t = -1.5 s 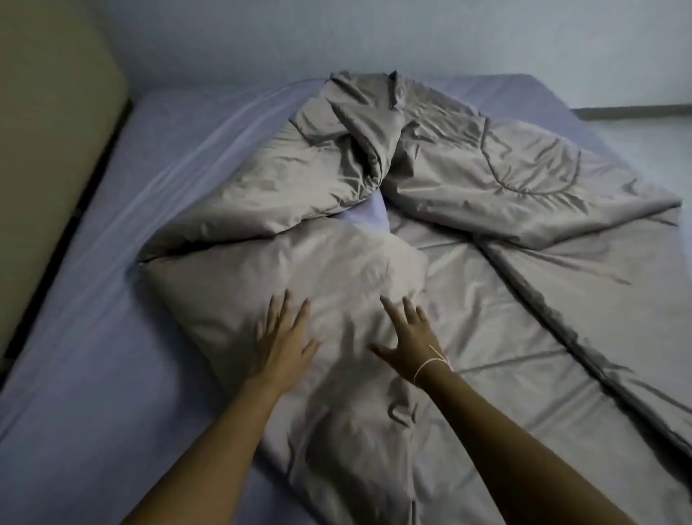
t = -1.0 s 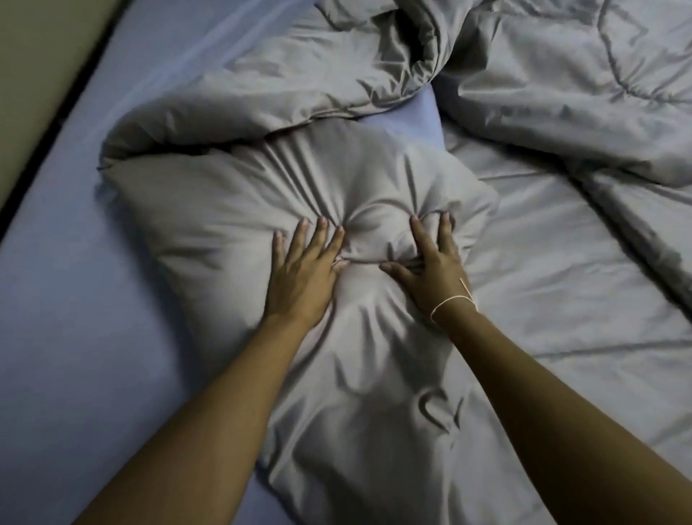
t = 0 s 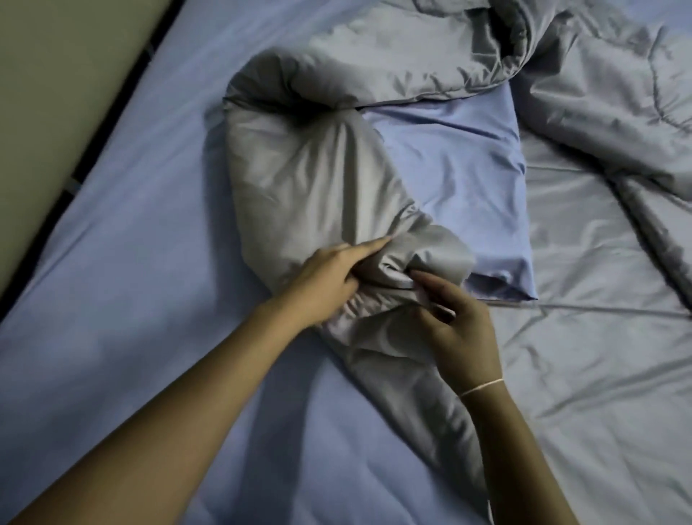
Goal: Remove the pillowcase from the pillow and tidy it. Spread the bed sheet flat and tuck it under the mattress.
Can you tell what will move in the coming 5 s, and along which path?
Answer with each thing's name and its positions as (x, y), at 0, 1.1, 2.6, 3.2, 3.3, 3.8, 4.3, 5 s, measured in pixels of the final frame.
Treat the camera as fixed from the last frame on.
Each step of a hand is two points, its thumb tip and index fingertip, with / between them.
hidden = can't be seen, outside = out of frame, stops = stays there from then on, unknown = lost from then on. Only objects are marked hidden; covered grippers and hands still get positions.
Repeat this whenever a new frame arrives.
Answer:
grey satin quilt: (443, 265) (323, 338) (300, 320) (310, 311) (306, 312) (306, 314) (327, 302) (327, 302)
left hand: (348, 277)/(384, 231) (113, 402)/(120, 375) (54, 396)/(25, 366) (6, 457)/outside outside outside (39, 449)/(36, 403) (73, 522)/(60, 476)
right hand: (409, 310)/(407, 272) (166, 284)/(218, 251) (47, 226)/(38, 218) (64, 505)/(70, 450) outside/(64, 478) (126, 521)/(104, 486) (143, 463)/(139, 422) outside/(195, 490)

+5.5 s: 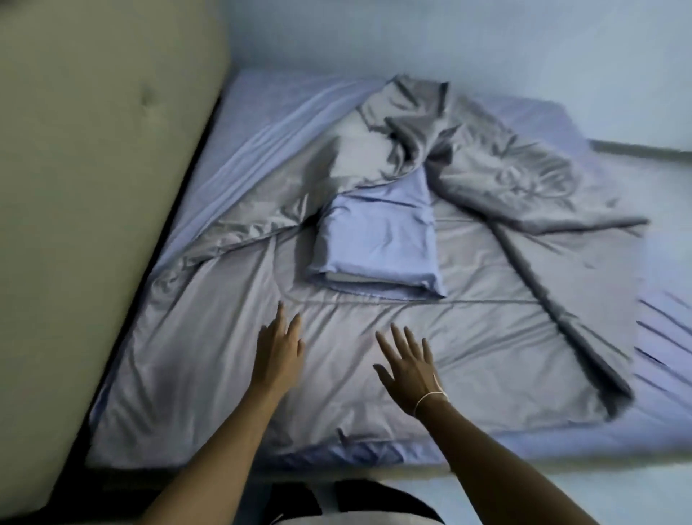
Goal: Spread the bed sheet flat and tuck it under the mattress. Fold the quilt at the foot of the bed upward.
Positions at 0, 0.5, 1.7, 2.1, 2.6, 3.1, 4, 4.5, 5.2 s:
grey satin quilt: (400, 308) (400, 308) (400, 308) (400, 308) (468, 274) (505, 295) (529, 312) (535, 320) (678, 327)
left hand: (301, 342)/(297, 318) (369, 344)/(377, 317) (605, 363)/(599, 345) (650, 315)/(640, 306) (579, 315)/(558, 298) (632, 364)/(622, 356) (567, 301)/(537, 284) (561, 306)/(558, 287) outside
right hand: (379, 363)/(381, 332) (473, 388)/(491, 357) outside outside (643, 317)/(634, 303) (591, 281)/(584, 258) (630, 336)/(609, 324) (590, 308)/(582, 295) outside

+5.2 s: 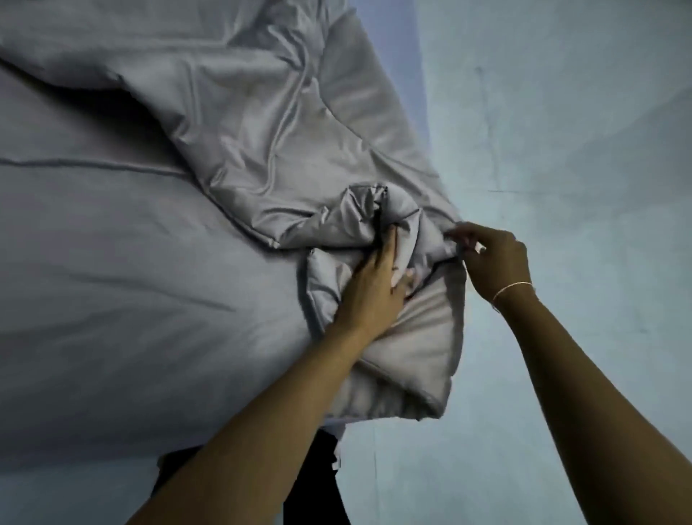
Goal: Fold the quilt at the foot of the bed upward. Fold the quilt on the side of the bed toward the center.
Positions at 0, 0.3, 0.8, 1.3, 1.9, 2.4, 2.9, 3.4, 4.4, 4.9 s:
grey satin quilt: (216, 217) (261, 218) (232, 199) (277, 183) (82, 116) stops
left hand: (408, 271)/(392, 225) (484, 299)/(496, 272) (332, 204)/(273, 207) (526, 170)/(529, 158) (340, 231)/(313, 206) (307, 252)/(292, 221) (288, 321)/(273, 299) (495, 114)/(473, 74) outside outside
right hand: (469, 251)/(449, 235) (552, 271)/(540, 255) (455, 303)/(447, 256) (507, 282)/(531, 250) (432, 280)/(438, 253) (390, 263)/(404, 234) (401, 312)/(403, 277) (585, 174)/(574, 123) outside outside

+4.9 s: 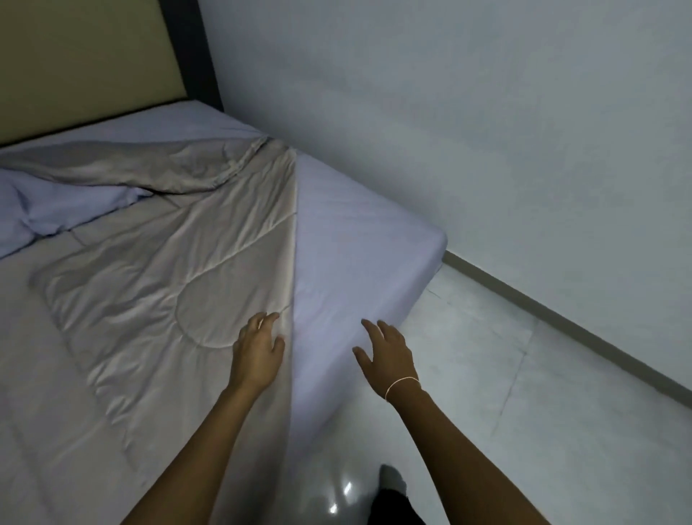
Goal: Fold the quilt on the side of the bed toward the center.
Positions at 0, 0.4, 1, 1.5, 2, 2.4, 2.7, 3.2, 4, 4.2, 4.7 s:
grey satin quilt: (141, 314) (141, 314) (141, 314) (151, 342) (189, 330) (210, 343) (216, 340) (235, 328) (319, 303) (339, 298) (344, 283)
left hand: (278, 338)/(273, 316) (297, 297)/(283, 284) (264, 272)/(243, 273) (235, 281)/(205, 290) (257, 290)/(252, 298) (258, 277)/(252, 282) (230, 300)/(192, 309) (294, 288)/(275, 294) (415, 263)/(404, 272) (449, 271)/(436, 265) (459, 260)/(453, 257)
right hand: (355, 346)/(366, 320) (353, 277)/(351, 259) (311, 245)/(301, 232) (287, 263)/(275, 255) (241, 261)/(227, 253) (235, 291)/(212, 275) (248, 284)/(232, 276) (307, 266)/(298, 264) (419, 250)/(405, 246) (431, 235)/(425, 238) (438, 227)/(431, 220)

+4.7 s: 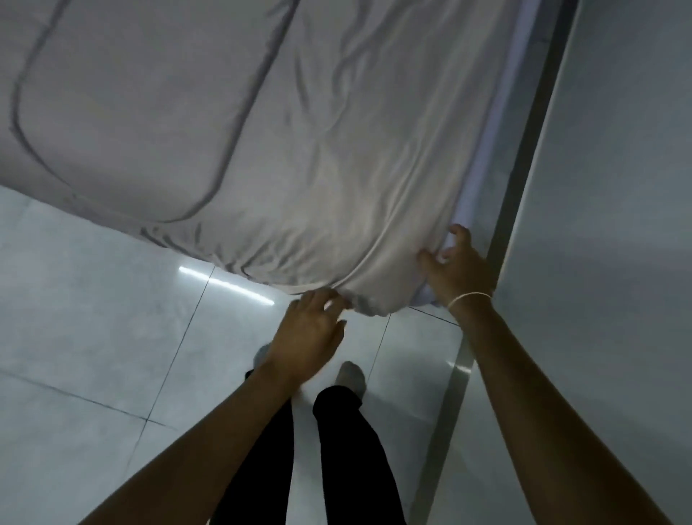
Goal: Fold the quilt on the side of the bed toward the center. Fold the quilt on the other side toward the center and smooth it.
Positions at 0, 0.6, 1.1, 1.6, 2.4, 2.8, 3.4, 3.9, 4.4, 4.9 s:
grey satin quilt: (270, 130) (308, 135) (310, 144) outside stops
left hand: (339, 324)/(346, 308) (323, 280)/(330, 259) (339, 233)/(349, 201) (337, 202)/(327, 165) (334, 240)/(319, 209) (390, 149)/(400, 124) outside outside outside outside
right hand: (418, 247)/(447, 226) (440, 279)/(448, 276) (433, 318)/(434, 328) (394, 235)/(406, 204) (424, 268)/(453, 242) (558, 209)/(610, 155) outside outside outside outside

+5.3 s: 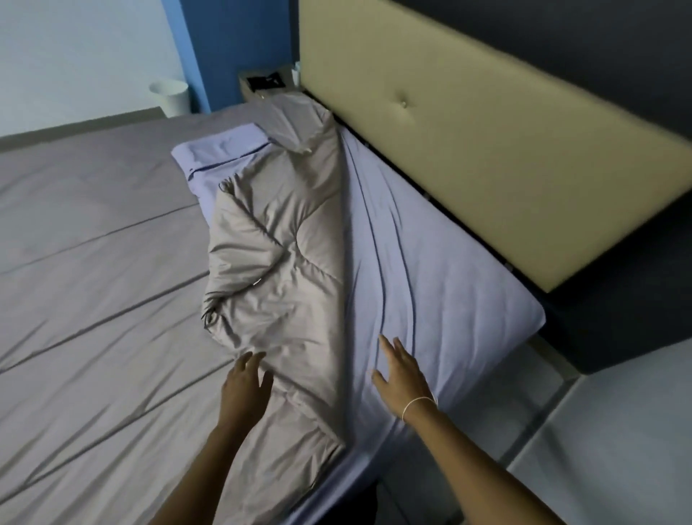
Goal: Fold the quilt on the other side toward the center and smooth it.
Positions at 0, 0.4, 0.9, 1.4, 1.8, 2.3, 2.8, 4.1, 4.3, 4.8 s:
grey satin quilt: (162, 292) (162, 292) (162, 292) (212, 357) (237, 329) (289, 310) (296, 316) (416, 268) (440, 252) (435, 253)
left hand: (269, 378)/(262, 360) (313, 319)/(300, 307) (317, 335)/(298, 328) (302, 320)/(281, 315) (296, 285)/(272, 279) (365, 298)/(352, 284) (392, 297)/(376, 285) (469, 288)/(453, 279) (476, 273)/(464, 261) (471, 294)/(456, 282)
right hand: (372, 367)/(382, 333) (392, 302)/(391, 276) (327, 287)/(316, 271) (265, 273)/(248, 261) (326, 285)/(318, 283) (400, 283)/(390, 276) (378, 280)/(372, 264) (514, 295)/(512, 290) (544, 284)/(541, 277) (510, 298)/(509, 293)

